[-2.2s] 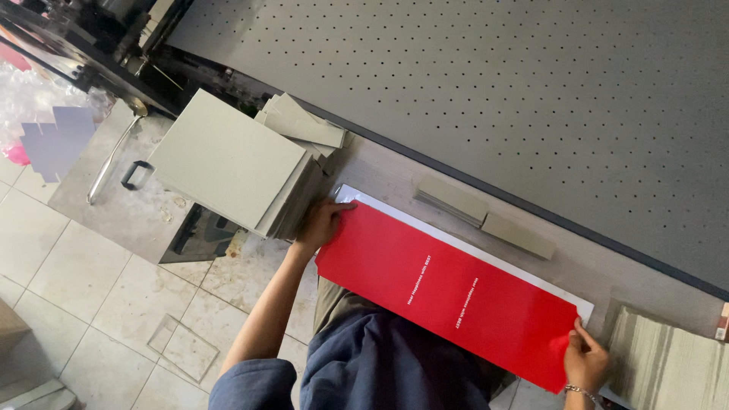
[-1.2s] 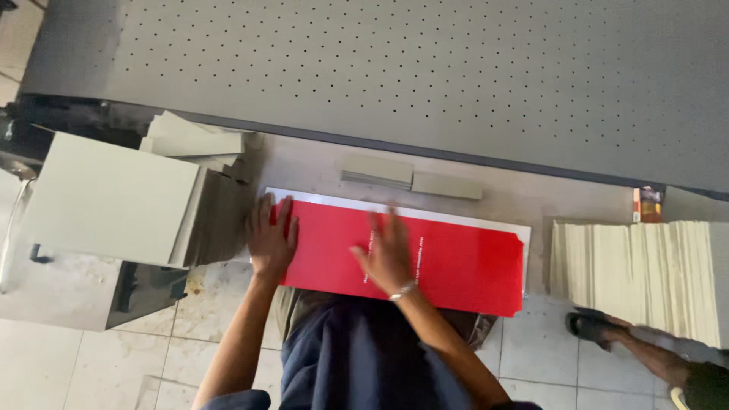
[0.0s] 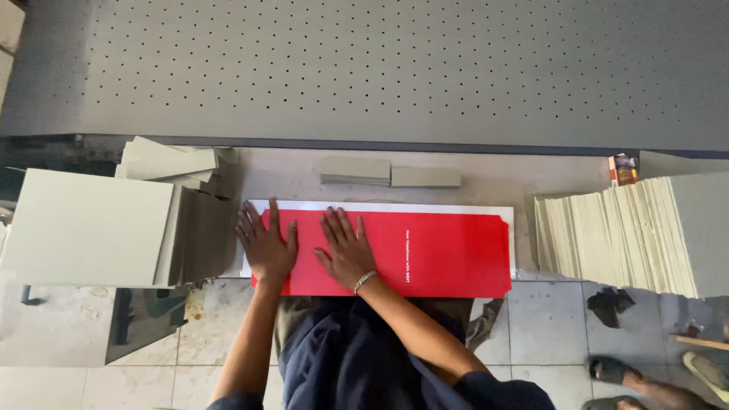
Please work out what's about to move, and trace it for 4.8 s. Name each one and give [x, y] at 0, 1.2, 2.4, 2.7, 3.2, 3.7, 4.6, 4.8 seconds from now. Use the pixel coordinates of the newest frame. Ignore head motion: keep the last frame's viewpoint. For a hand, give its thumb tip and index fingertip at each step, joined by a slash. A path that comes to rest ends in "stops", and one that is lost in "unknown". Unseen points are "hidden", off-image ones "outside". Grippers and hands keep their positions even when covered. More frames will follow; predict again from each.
red cover sheet with grey boards glued on: [382, 253] [388, 250] [383, 31] [692, 97] stops
large grey cardboard panel: [706, 233] [706, 233] [706, 233] [706, 233] [706, 233] [685, 234] [458, 260] [451, 258]
left hand: [295, 223]/[272, 200] [333, 268]/[345, 256] [319, 114]/[302, 91] [319, 172]/[323, 166] [304, 265]/[298, 272] [316, 258]/[306, 277] [311, 271]/[304, 288] [307, 270]/[301, 287]
right hand: [321, 248]/[330, 214] [451, 267]/[432, 249] [449, 113]/[471, 90] [473, 124]/[507, 106] [659, 273]/[647, 284] [679, 297]/[724, 268] [473, 286]/[451, 273] [463, 282]/[440, 269]

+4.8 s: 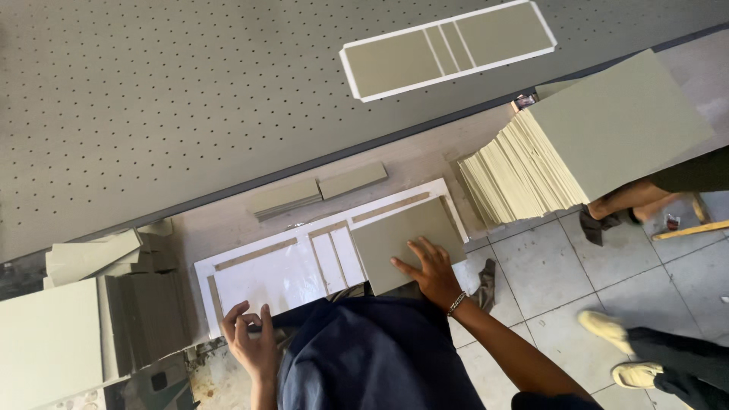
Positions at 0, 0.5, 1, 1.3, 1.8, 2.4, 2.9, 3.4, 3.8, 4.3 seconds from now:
large grey cardboard panel: [409, 245] [409, 241] [410, 231] [416, 234] [407, 236] [401, 241] [396, 243] stops
large grey cardboard panel: [48, 344] [48, 344] [48, 344] [19, 361] [249, 301] [261, 300] [259, 296] stops
narrow grey cardboard strip: [285, 194] [285, 194] [285, 194] [285, 194] [285, 194] [285, 194] [285, 194] [285, 194] [290, 199] [305, 257]
narrow grey cardboard strip: [352, 179] [352, 179] [352, 179] [352, 179] [352, 179] [352, 179] [352, 179] [352, 179] [344, 181] [342, 246]
left hand: [263, 308]/[263, 326] [242, 318]/[221, 311] outside/[39, 366] [54, 398]/[32, 384] [277, 332]/[278, 313] [291, 328]/[295, 314] [292, 323]/[297, 307] [281, 223]/[269, 188] [263, 203]/[270, 195] [316, 280]/[306, 249]
right hand: [419, 264]/[393, 260] [423, 265]/[388, 256] [421, 276]/[392, 254] [421, 276]/[394, 252] [414, 281]/[389, 254] [407, 284]/[387, 256] [401, 285]/[385, 256] [358, 210]/[349, 192] [358, 186]/[348, 177] [350, 265]/[348, 239]

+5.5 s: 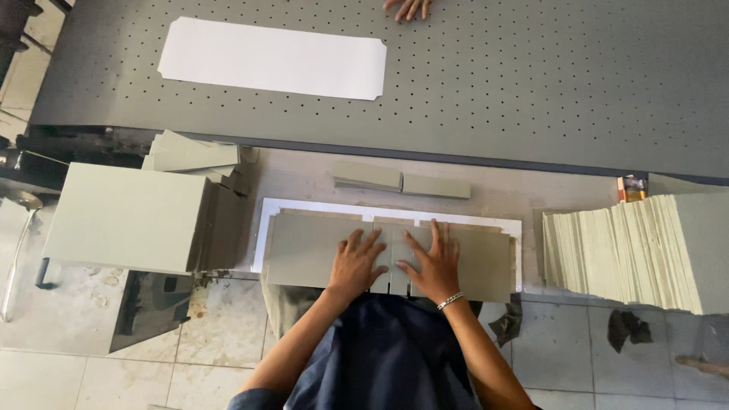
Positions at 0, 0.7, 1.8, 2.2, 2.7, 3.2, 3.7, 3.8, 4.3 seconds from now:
left hand: [385, 269]/[384, 247] [382, 260]/[382, 236] [377, 253]/[377, 237] [383, 253]/[383, 236] [383, 254]/[383, 234] [384, 255]/[382, 224] [334, 221]/[312, 193] [336, 221]/[312, 193] [331, 215]/[306, 188]
right hand: [399, 264]/[405, 234] [414, 253]/[422, 236] [398, 262]/[404, 234] [398, 262]/[405, 233] [398, 261]/[405, 233] [401, 242]/[408, 232] [332, 165]/[334, 140] [304, 151]/[301, 122] [236, 123]/[223, 87]

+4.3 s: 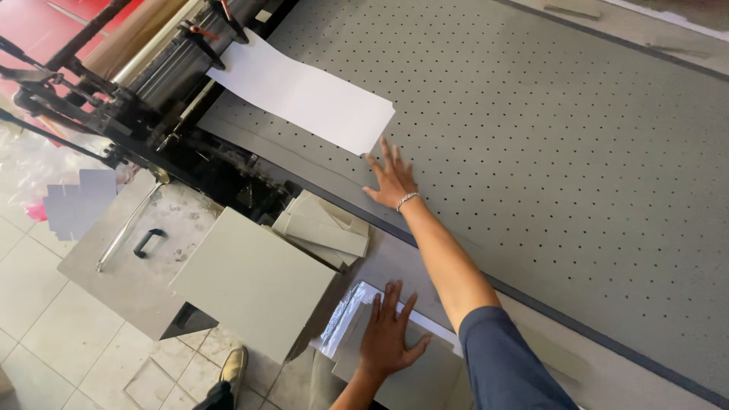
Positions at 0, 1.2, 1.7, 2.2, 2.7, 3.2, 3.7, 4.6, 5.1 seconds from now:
red cover sheet with white back: [302, 95] [412, 236] outside outside outside outside outside outside outside
left hand: [429, 335]/[415, 294] [432, 312]/[405, 279] [447, 281]/[453, 269] [375, 334]/[392, 340] [346, 321]/[364, 318] [353, 308]/[370, 300] [349, 305]/[368, 295] [358, 310]/[375, 300] [358, 309]/[375, 304]
right hand: [365, 189]/[368, 153] [462, 287]/[449, 282] outside outside outside outside outside outside outside

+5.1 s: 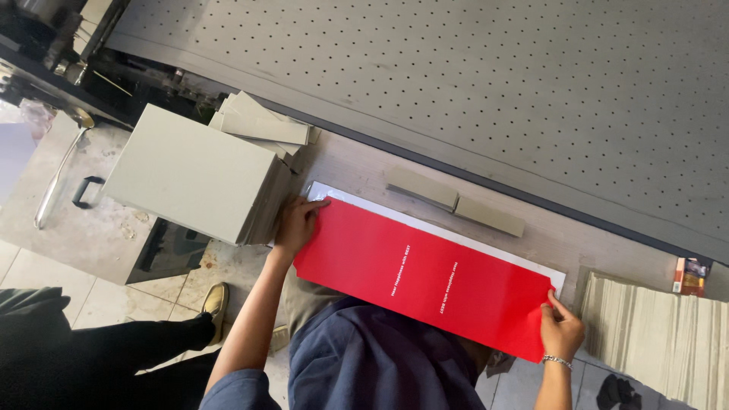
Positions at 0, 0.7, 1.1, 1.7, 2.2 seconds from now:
left hand: [312, 210]/[328, 203] [311, 213]/[329, 200] [325, 210]/[327, 202] [363, 225]/[336, 198] [370, 230]/[357, 205]
right hand: [547, 305]/[553, 293] [546, 304]/[551, 292] [542, 298]/[556, 286] [496, 280]/[533, 262] [508, 278]/[547, 266]

